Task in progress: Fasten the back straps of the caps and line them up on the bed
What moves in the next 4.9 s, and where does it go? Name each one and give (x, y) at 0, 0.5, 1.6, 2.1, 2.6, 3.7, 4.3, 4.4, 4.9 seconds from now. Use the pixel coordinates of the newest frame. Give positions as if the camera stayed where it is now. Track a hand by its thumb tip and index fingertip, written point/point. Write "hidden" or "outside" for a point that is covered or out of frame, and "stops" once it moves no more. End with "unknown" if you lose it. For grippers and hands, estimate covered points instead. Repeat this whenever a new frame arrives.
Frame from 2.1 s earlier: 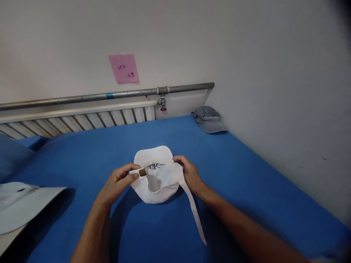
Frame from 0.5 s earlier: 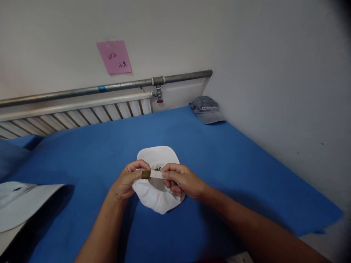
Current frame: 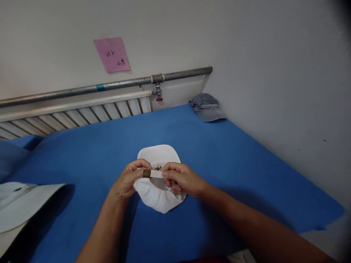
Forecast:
white CK logo cap: (159, 179) (160, 179) (160, 181) (162, 181) (160, 183) stops
left hand: (151, 170)/(150, 171) (152, 171)/(150, 171) (156, 173)/(152, 172) (159, 177)/(155, 177) (147, 163)/(155, 177) (154, 169)/(157, 177) (156, 195)/(153, 188) (157, 189)/(154, 187) (157, 182)/(155, 186)
right hand: (162, 173)/(164, 176) (162, 173)/(164, 176) (167, 177)/(166, 167) (164, 178)/(165, 173) (162, 181)/(161, 176) (160, 183)/(164, 184) (159, 186)/(160, 189) (158, 184)/(161, 190) (159, 180)/(167, 188)

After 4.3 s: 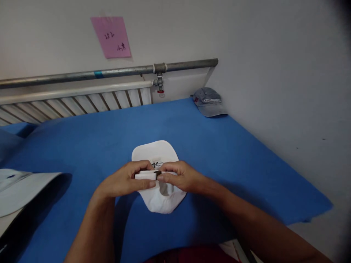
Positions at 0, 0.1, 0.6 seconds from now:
left hand: (156, 185)/(153, 180) (157, 180)/(154, 179) (157, 174)/(155, 178)
right hand: (159, 178)/(159, 181) (159, 176)/(161, 181) (160, 171)/(167, 180)

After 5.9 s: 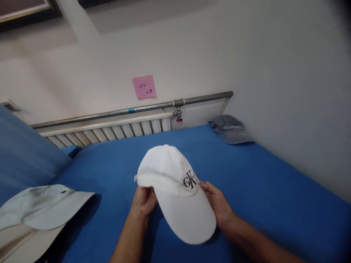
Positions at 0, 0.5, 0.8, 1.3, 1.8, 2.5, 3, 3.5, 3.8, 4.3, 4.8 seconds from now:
white CK logo cap: (175, 188) (174, 194) (180, 200) (184, 196) (188, 199) (186, 203) (180, 204) (186, 201) (182, 200) stops
left hand: (154, 174)/(157, 170) (157, 173)/(169, 174) (160, 177)/(172, 177) (161, 178)/(171, 174) (163, 186)/(166, 182) unknown
right hand: (196, 182)/(192, 182) (199, 188)/(189, 179) (204, 176)/(193, 176) (214, 165)/(195, 168) (215, 168)/(201, 171) (208, 171)/(204, 178) (199, 171)/(192, 172) (203, 170)/(201, 169) (202, 170)/(201, 170) (202, 168)/(195, 169) (204, 167)/(196, 168)

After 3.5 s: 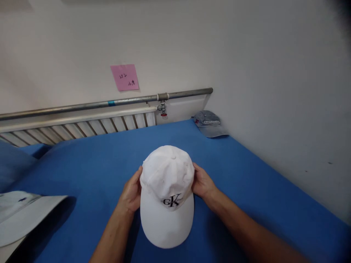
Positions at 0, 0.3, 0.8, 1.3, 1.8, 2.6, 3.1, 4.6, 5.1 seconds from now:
white CK logo cap: (167, 194) (164, 192) (164, 192) (165, 191) (166, 190) (144, 173) (143, 172) hidden (188, 125)
left hand: (145, 168)/(151, 165) (142, 168)/(148, 166) (143, 173)/(150, 167) (143, 173)/(149, 168) (145, 172)/(150, 169) (124, 167)/(127, 159) (124, 171)/(125, 162) unknown
right hand: (183, 162)/(182, 162) (183, 162)/(182, 163) (183, 161)/(176, 162) (184, 160)/(177, 161) (184, 158)/(174, 159) (171, 182)/(166, 179) (174, 185)/(169, 180) unknown

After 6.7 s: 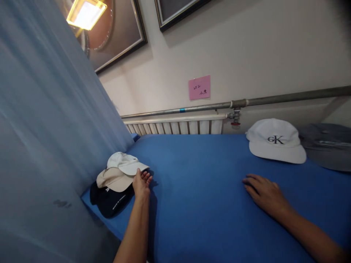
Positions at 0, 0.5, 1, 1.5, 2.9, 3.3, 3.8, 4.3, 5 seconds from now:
pale blue-white cap: (126, 164) (206, 145) (225, 198) (227, 196) (226, 203) stops
left hand: (139, 168)/(142, 170) (190, 177)/(191, 178) (194, 160)/(193, 155) (226, 221)/(230, 213) (219, 201)/(217, 200) (216, 197)/(214, 193) (213, 190)/(209, 188) stops
right hand: (245, 184)/(241, 182) (249, 181)/(246, 177) unknown

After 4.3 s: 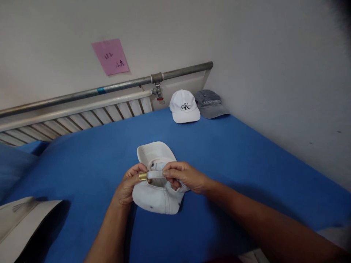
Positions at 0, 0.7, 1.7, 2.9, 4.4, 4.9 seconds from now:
left hand: (146, 174)/(145, 174) (148, 174)/(147, 174) (151, 173)/(150, 173) (151, 172)/(150, 171) (155, 180)/(152, 176) (143, 171)/(149, 172)
right hand: (163, 174)/(166, 177) (161, 175)/(165, 179) (158, 177)/(162, 182) (157, 177)/(160, 182) (158, 181)/(159, 183) (163, 179)/(164, 183)

